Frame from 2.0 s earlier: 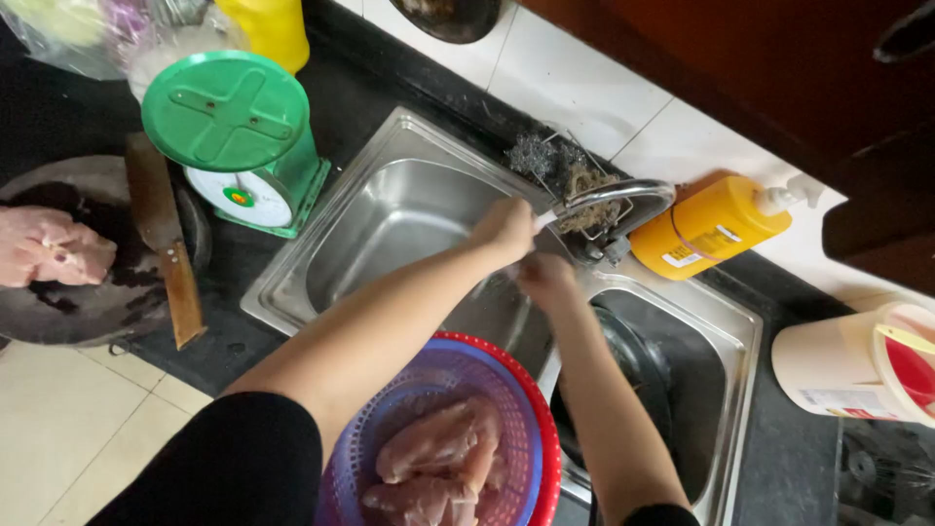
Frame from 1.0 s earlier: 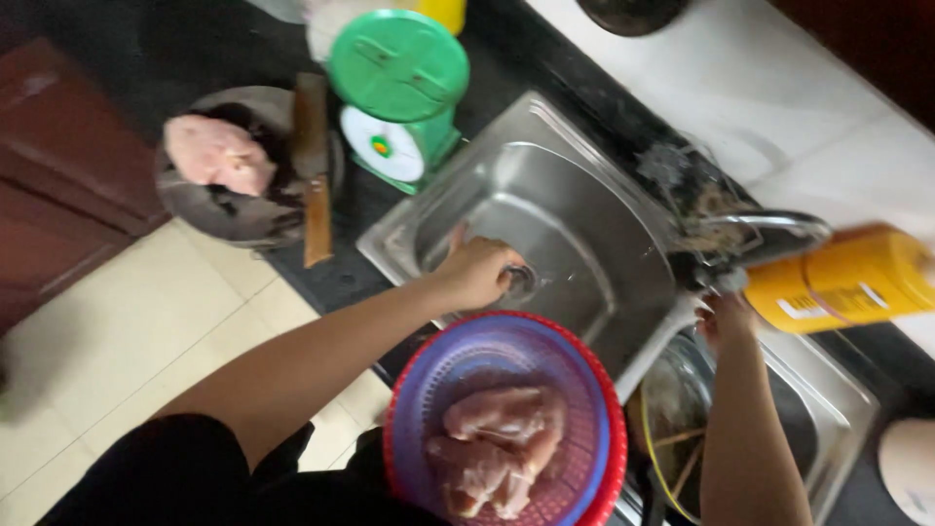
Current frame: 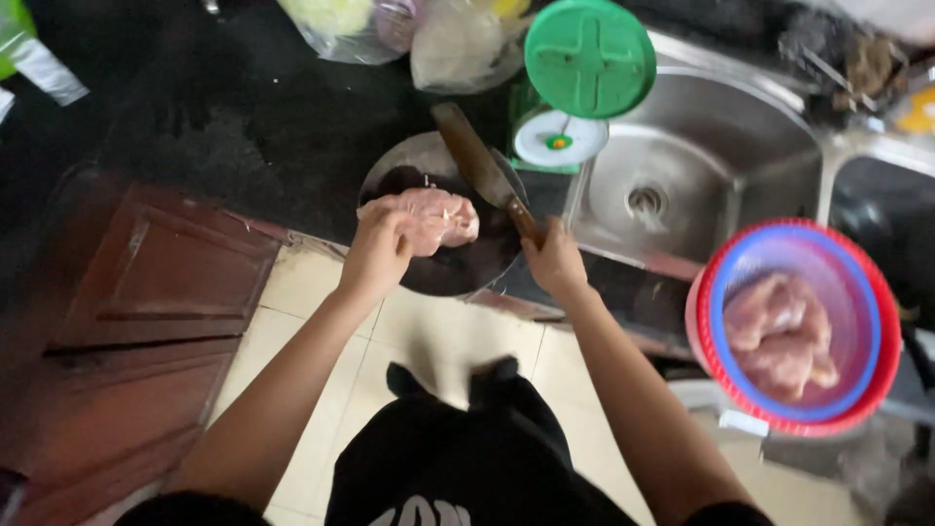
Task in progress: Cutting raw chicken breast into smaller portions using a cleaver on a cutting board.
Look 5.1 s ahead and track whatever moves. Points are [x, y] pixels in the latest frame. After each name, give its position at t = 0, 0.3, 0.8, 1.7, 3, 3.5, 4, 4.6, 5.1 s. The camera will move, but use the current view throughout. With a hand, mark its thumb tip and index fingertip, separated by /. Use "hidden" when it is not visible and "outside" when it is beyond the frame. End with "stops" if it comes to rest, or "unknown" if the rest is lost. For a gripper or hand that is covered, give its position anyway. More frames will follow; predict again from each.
cleaver with wooden handle: [486, 172] [486, 216] [467, 223] [417, 241] [460, 248] [527, 276] [523, 258] [468, 254] [476, 255]
raw chicken breast, thick main portion: [424, 219] [418, 217] [443, 210] [447, 208] [448, 216] [466, 242] [478, 211] stops
left hand: [407, 235]/[406, 218] [405, 227]/[409, 207] [426, 227]/[426, 199] [413, 224]/[420, 183] [444, 222]/[441, 180] [452, 263]/[461, 217] [475, 221]/[480, 184] [448, 226]/[448, 184] [455, 232]/[457, 176]
right hand: [526, 239]/[548, 217] [504, 291]/[518, 277] [451, 320]/[471, 305] [400, 323]/[425, 306] [418, 327]/[443, 323] [494, 351]/[513, 345] [500, 341]/[516, 329] [467, 332]/[484, 322] [473, 335]/[493, 322]

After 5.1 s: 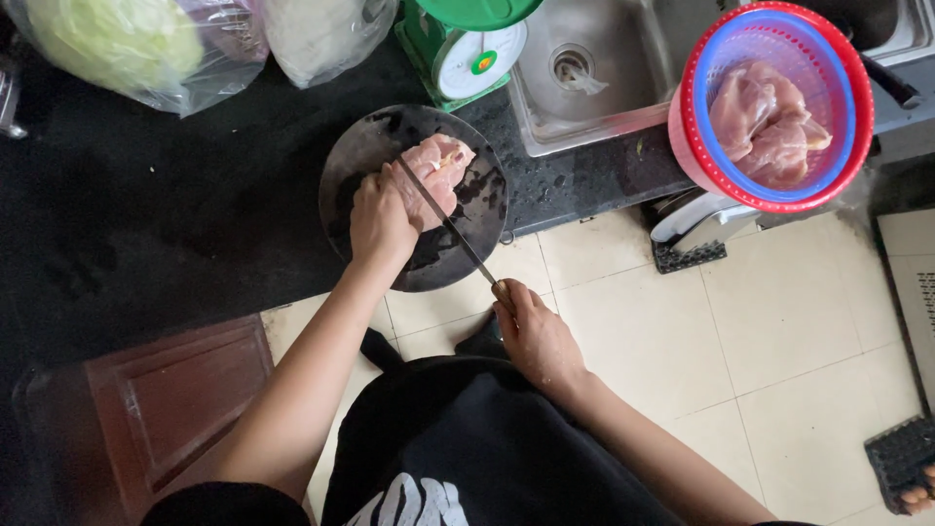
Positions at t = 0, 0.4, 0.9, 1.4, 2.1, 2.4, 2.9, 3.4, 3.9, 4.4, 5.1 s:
cleaver with wooden handle: [453, 231] [485, 218] [575, 193] [635, 173] [627, 180] [625, 178] [622, 182] [633, 187] [631, 194] [590, 172] [429, 238]
raw chicken breast, thick main portion: [428, 178] [433, 177] [473, 199] outside outside outside outside outside outside [490, 26] [405, 184]
left hand: [416, 218]/[383, 162] [437, 188]/[400, 134] [480, 219]/[469, 175] outside outside outside outside outside outside [438, 18]/[440, 26] [378, 210]/[353, 208]
right hand: [497, 307]/[507, 283] [515, 297]/[524, 277] [577, 282]/[585, 266] [626, 262]/[633, 250] [623, 262]/[626, 251] [620, 260]/[623, 250] [619, 263]/[620, 255] [625, 271]/[628, 260] [624, 279]/[626, 266] [590, 274]/[598, 253] [491, 303]/[485, 263]

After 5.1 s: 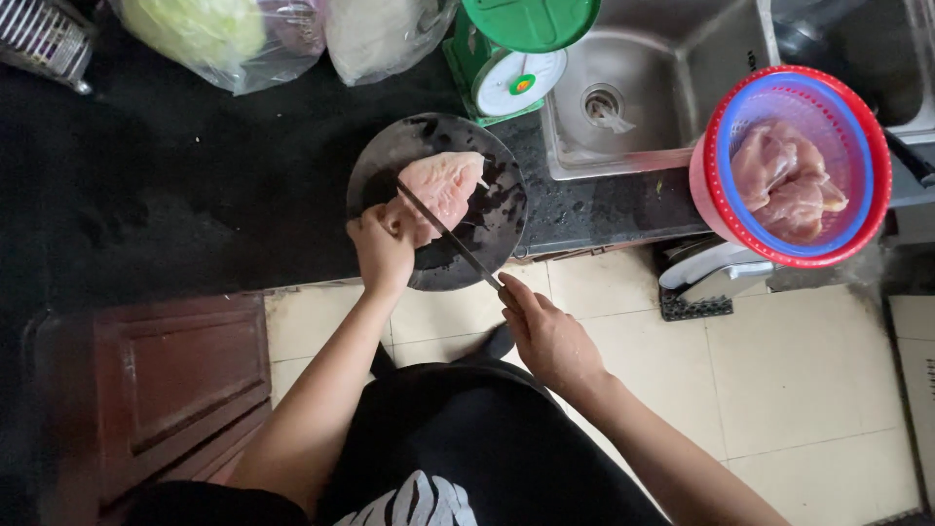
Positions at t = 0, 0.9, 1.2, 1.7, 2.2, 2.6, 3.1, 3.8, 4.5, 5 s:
cleaver with wooden handle: [456, 243] [404, 205] [413, 213] [495, 243] [621, 220] [671, 230] [711, 221] [709, 242] [693, 245] [748, 291]
raw chicken breast, thick main portion: [437, 191] [427, 184] [436, 187] [458, 198] [488, 191] [514, 223] [575, 36] [551, 45] [560, 45] [759, 134]
small cut piece of raw chicken: hidden hidden [391, 219] [405, 212] [450, 201] stops
left hand: [408, 212]/[384, 207] [407, 216]/[379, 210] [403, 213]/[376, 208] [389, 190]/[382, 192] [502, 230]/[470, 175] [523, 236]/[517, 194] [595, 51]/[579, 6] [551, 44]/outside [552, 66]/[521, 22] [740, 142]/[727, 114]
right hand: [507, 313]/[506, 274] [442, 257]/[457, 252] [453, 271]/[470, 266] [527, 326]/[537, 321] [609, 304]/[614, 306] [654, 305]/[654, 305] [687, 299]/[682, 300] [686, 316]/[678, 325] [672, 319]/[670, 319] [712, 349]/[701, 351]

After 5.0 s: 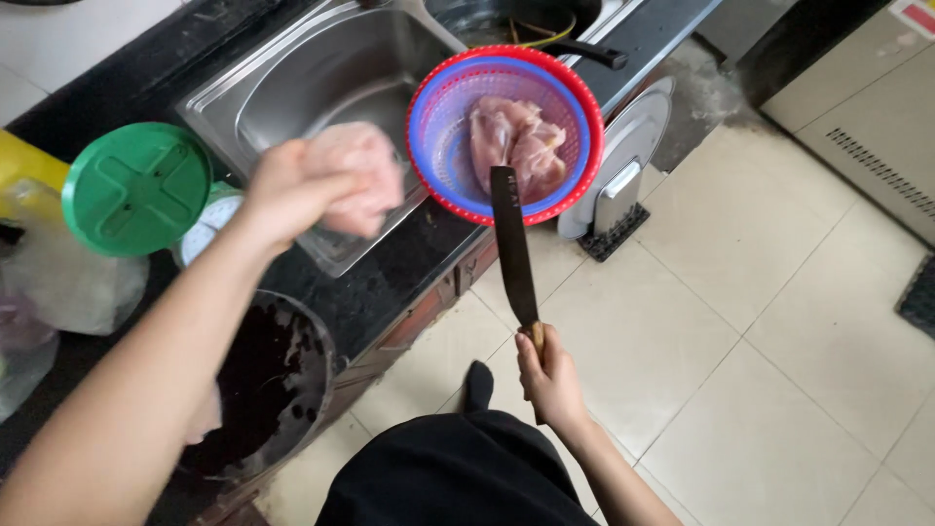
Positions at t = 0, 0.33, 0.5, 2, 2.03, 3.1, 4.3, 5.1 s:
cleaver with wooden handle: [516, 263] [592, 245] [583, 238] [401, 250] [408, 241] [486, 155] [489, 184] [452, 173]
raw chicken breast, thick main portion: [355, 175] [455, 141] [472, 134] stops
small cut piece of raw chicken: [206, 413] [206, 413] [206, 413] [239, 355] [242, 349] [176, 202] [173, 190] [264, 326]
left hand: [364, 181]/[348, 160] [448, 141]/[411, 121] [411, 176]/[380, 159] [253, 357]/[228, 339] [257, 351]/[231, 334] [171, 203]/[123, 172] [201, 203]/[141, 165] [270, 320]/[248, 327]
right hand: [517, 339]/[519, 342] [586, 316]/[582, 318] [579, 304]/[576, 306] [414, 324]/[417, 323] [420, 317]/[423, 317] [501, 236]/[500, 236] [496, 260]/[495, 261] [468, 249]/[469, 249]

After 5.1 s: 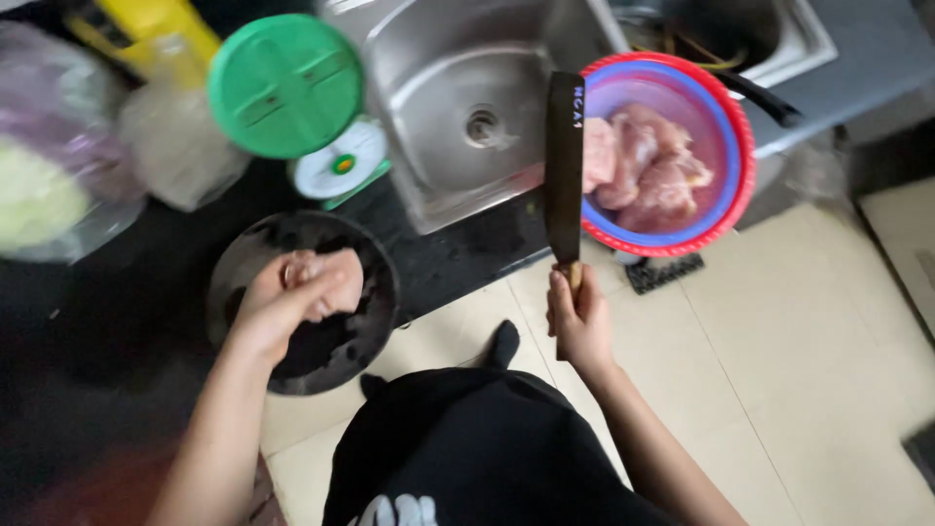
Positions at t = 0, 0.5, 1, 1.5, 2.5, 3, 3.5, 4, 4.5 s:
cleaver with wooden handle: [564, 193] [680, 238] [714, 241] [778, 257] [746, 207] [654, 189] [347, 283] [274, 314] [294, 337]
small cut piece of raw chicken: [327, 281] [260, 219] [274, 169] [290, 111] stops
raw chicken breast with yellow fat: [669, 190] [669, 190] [669, 190] [665, 203] [627, 188] [407, 231] [280, 295] [271, 304] [264, 304]
left hand: [335, 278]/[313, 277] [266, 227]/[247, 183] [365, 106]/[330, 25] [691, 207]/[688, 150] [611, 173]/[595, 154] [354, 237]/[370, 229] [253, 313]/[281, 308] [275, 335]/[244, 331] [275, 332]/[248, 333]
right hand: [554, 275]/[552, 274] [640, 306]/[635, 303] [665, 304]/[654, 304] [712, 309]/[714, 309] [688, 258]/[698, 263] [627, 271]/[642, 263] [407, 346]/[425, 332] [355, 363]/[346, 323] [366, 371]/[360, 337]

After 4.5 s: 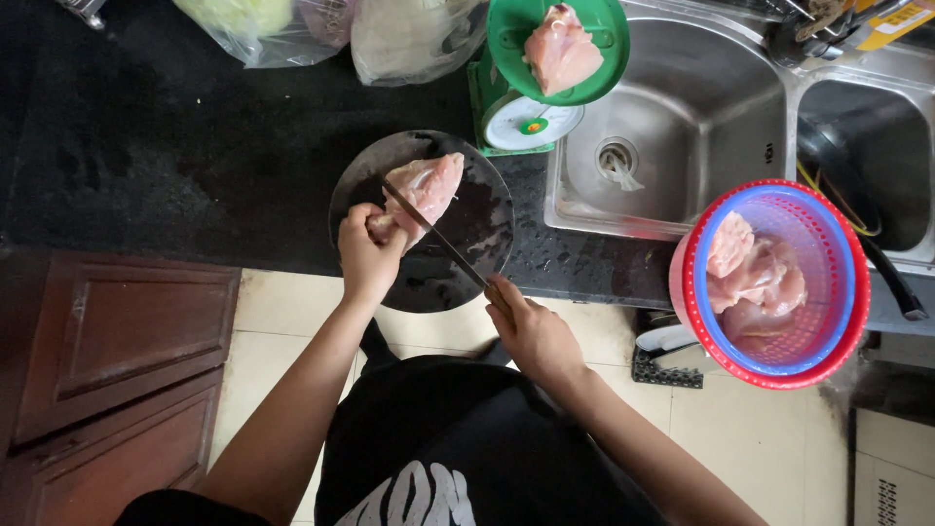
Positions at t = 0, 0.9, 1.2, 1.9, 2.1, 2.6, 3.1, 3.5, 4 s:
cleaver with wooden handle: [443, 243] [538, 246] [541, 245] [548, 253] [549, 256] [553, 255] [611, 250] [822, 339] [866, 353]
raw chicken breast, thick main portion: [729, 243] [729, 243] [729, 243] [729, 243] [729, 243] [729, 243] [729, 243] [729, 243] [721, 223]
small cut piece of raw chicken: [561, 51] [561, 51] [561, 51] [577, 52] [571, 51] [581, 105] [507, 181] [463, 226] [463, 226]
raw chicken breast with yellow fat: [418, 197] [421, 194] [421, 194] [437, 194] stops
left hand: [405, 226]/[380, 212] [405, 219]/[382, 206] [405, 220]/[391, 211] [592, 57]/outside [584, 68]/outside [611, 129]/[581, 68] [505, 246]/[530, 192] [732, 286]/[752, 262] [735, 242]/[743, 229]
right hand: [490, 309]/[496, 277] [555, 319]/[570, 309] [558, 319]/[571, 313] [558, 320]/[574, 315] [559, 321]/[574, 318] [563, 316]/[575, 313] [608, 331]/[611, 329] [752, 386]/[742, 382] [815, 396]/[801, 395]

